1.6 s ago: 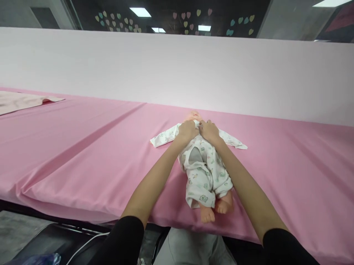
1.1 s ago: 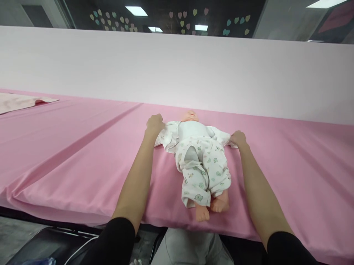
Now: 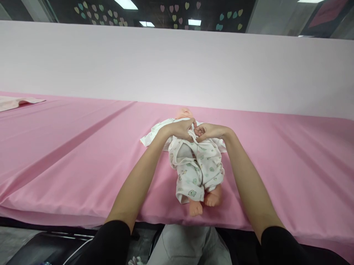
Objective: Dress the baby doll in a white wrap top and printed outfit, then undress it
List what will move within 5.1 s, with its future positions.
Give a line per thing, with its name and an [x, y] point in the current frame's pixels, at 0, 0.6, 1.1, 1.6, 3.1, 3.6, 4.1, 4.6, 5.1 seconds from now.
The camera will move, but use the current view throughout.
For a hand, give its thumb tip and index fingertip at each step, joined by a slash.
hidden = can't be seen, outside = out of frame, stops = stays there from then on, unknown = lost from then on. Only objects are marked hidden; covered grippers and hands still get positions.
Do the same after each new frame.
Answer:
white printed baby top: [185, 130] [185, 130] [185, 130] [185, 130] [185, 130] [185, 130] [185, 130] [185, 130] [162, 134]
white printed baby pants: [197, 164] [197, 161] [197, 161] [196, 157] hidden [191, 151] [192, 153] [190, 152] [193, 156]
left hand: [192, 142]/[196, 130] [191, 140]/[192, 132] [185, 139]/[178, 139] [179, 126]/[173, 129] unknown
right hand: [199, 142]/[204, 135] [192, 131]/[201, 136] [197, 133]/[199, 134] [201, 130]/[208, 131] unknown

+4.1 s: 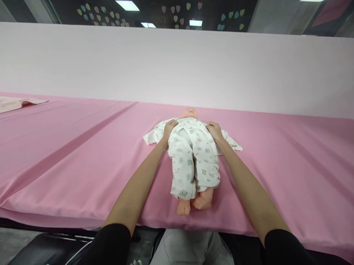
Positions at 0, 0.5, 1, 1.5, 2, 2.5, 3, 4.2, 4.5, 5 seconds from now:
white printed baby top: [160, 132] [160, 132] [164, 135] [193, 132] [198, 133] [202, 132] stops
right hand: [207, 127]/[207, 129] [205, 125]/[206, 126] [209, 125]/[211, 127] [214, 127]/[217, 130] [218, 131]/[219, 131] [218, 123]/[216, 121] [193, 120]/[193, 121] [203, 124]/[201, 123] [210, 124]/[207, 122] [211, 120]/[212, 122]

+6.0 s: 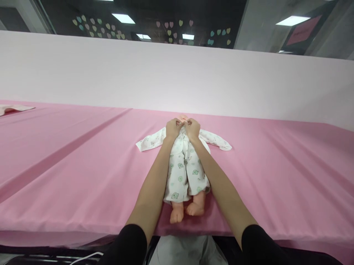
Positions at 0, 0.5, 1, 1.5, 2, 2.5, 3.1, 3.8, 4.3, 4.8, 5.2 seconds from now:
left hand: [181, 123]/[180, 123] [181, 124]/[183, 123] [181, 124]/[183, 124] [180, 125]/[180, 121] [179, 127]/[180, 125] [183, 138]/[185, 137] [184, 137]/[184, 138] [178, 133]/[178, 132] [176, 134]/[177, 133] [175, 133]/[178, 132] [181, 134]/[183, 133]
right hand: [188, 121]/[186, 122] [186, 123]/[183, 126] [184, 125]/[183, 126] [183, 126]/[182, 128] [185, 127]/[184, 130] [186, 138]/[184, 137] [190, 136]/[188, 137] [189, 133]/[189, 134] [186, 133]/[184, 134] stops

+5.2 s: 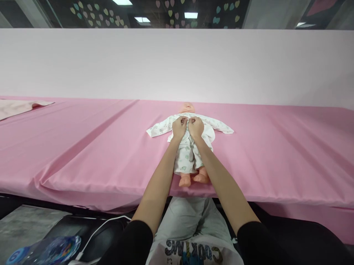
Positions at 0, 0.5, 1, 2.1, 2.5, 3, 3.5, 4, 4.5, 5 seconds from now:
left hand: [187, 120]/[189, 119] [186, 120]/[188, 120] [187, 119]/[188, 120] [185, 122]/[185, 120] [187, 122]/[188, 122] [185, 129]/[187, 128] [188, 132]/[187, 130] [184, 129]/[183, 127] [185, 131]/[185, 131] [186, 130]/[188, 128]
right hand: [191, 119]/[189, 121] [190, 120]/[187, 123] [190, 121]/[188, 123] [187, 121]/[188, 123] [192, 122]/[194, 122] [190, 128]/[191, 126] [199, 130]/[199, 132] [201, 132]/[199, 131] [200, 131]/[200, 131] [198, 131]/[197, 130]

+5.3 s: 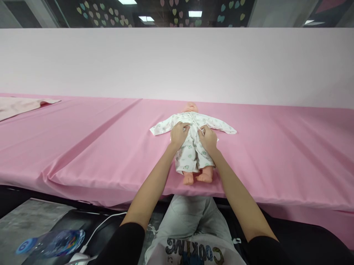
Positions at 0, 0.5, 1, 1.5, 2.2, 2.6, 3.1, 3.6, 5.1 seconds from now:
left hand: [188, 127]/[190, 125] [185, 126]/[188, 125] [191, 127]/[191, 124] [194, 128]/[195, 127] [192, 128]/[194, 125] [193, 126]/[193, 124] [192, 126]/[194, 123] [192, 129]/[194, 122] [179, 124]/[181, 123]

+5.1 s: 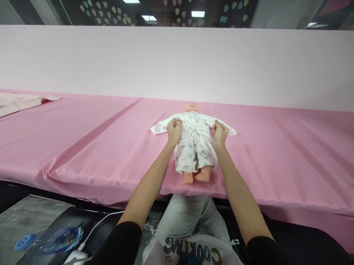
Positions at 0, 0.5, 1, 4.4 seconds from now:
right hand: [216, 121]/[215, 129] [214, 123]/[211, 129] [187, 113]/[185, 116] unknown

